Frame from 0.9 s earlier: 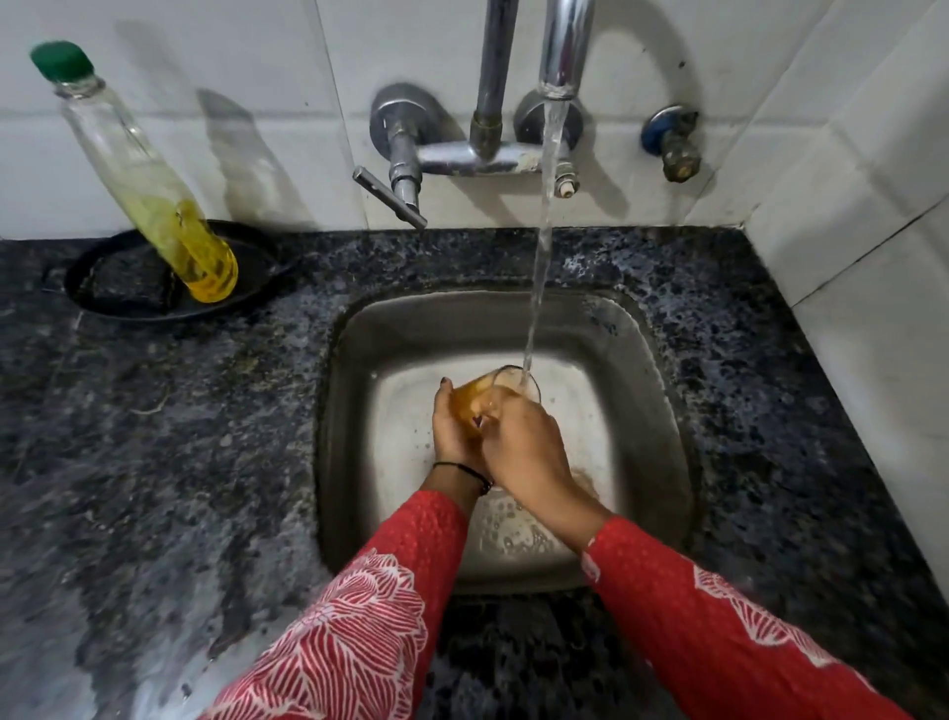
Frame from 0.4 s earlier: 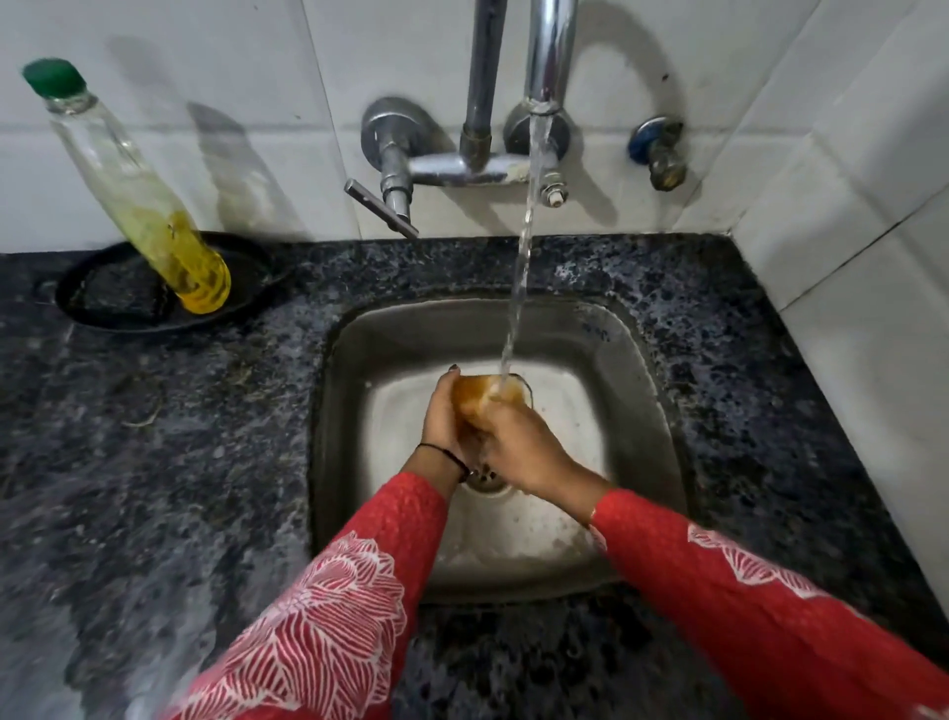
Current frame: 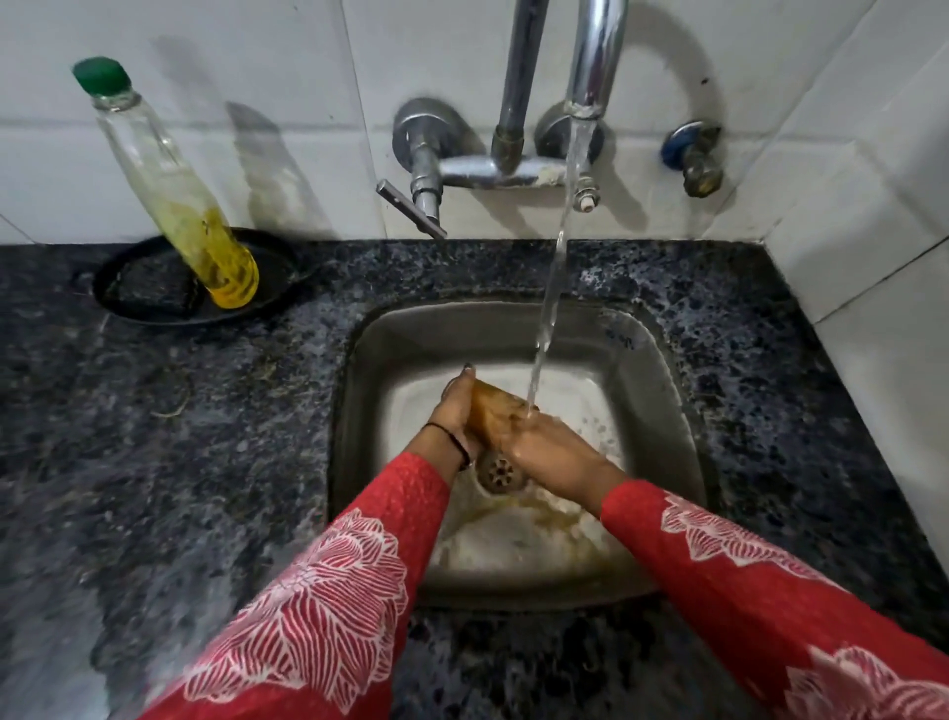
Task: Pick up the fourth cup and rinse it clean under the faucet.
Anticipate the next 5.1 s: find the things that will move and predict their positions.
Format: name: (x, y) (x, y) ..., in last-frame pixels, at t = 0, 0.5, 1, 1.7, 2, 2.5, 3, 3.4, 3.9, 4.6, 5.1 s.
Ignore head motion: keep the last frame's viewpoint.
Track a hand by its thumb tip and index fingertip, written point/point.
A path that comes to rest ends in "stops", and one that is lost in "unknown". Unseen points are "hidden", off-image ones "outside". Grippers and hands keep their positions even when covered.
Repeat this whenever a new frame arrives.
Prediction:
clear drinking glass: (500, 414) (500, 427) (508, 417) (546, 376) (507, 392) (526, 380) (515, 358) (519, 369) (517, 371) (512, 370) (524, 341)
left hand: (477, 357)/(499, 393) (485, 376)/(518, 417) (488, 370)/(526, 406) (548, 320)/(556, 322) (529, 383)/(543, 374) (561, 399)/(535, 349) (545, 375)/(524, 324) (545, 374)/(538, 332) (548, 386)/(531, 339) (543, 389)/(522, 349) (520, 389)/(511, 354)
right hand: (484, 425)/(472, 431) (514, 460)/(505, 450) (514, 452)/(500, 431) (570, 375)/(554, 362) (504, 318)/(500, 346) (518, 322)/(537, 356) (521, 299)/(518, 319) (525, 300)/(524, 322) (514, 310)/(520, 339) (507, 308)/(517, 343) (525, 342)/(525, 344)

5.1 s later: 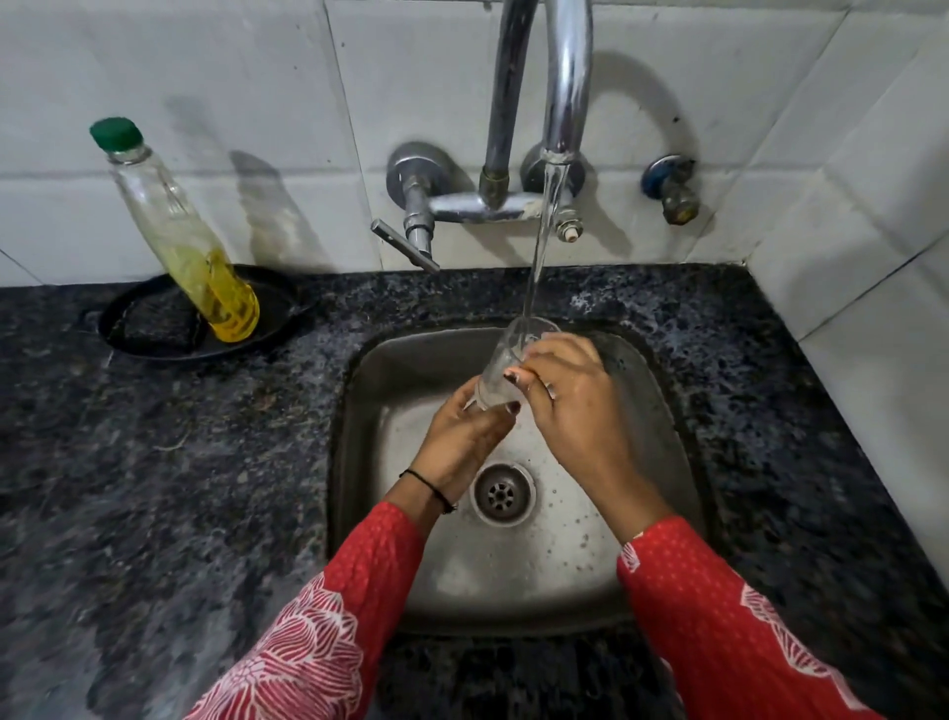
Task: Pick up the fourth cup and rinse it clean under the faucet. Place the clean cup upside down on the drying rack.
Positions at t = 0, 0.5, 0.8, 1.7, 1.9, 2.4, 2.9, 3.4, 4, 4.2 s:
clear drinking glass: (515, 365) (530, 384) (506, 367) (507, 336) (508, 344) (514, 508) (441, 521) outside outside outside
metal faucet lever handle: (405, 246) (405, 246) (405, 246) (421, 226) (419, 240) (414, 242) (414, 242) (414, 242) hidden hidden
left hand: (513, 412)/(504, 378) (500, 348)/(503, 330) (457, 355)/(504, 371) (424, 229)/(419, 240) (403, 211)/(410, 216) (472, 480)/(488, 503) (471, 553)/(439, 484) outside outside outside
right hand: (515, 367)/(516, 368) (566, 377)/(544, 376) (528, 324)/(537, 327) (477, 348)/(519, 268) (477, 355)/(523, 272) (496, 461)/(475, 488) (466, 469)/(448, 508) outside outside outside

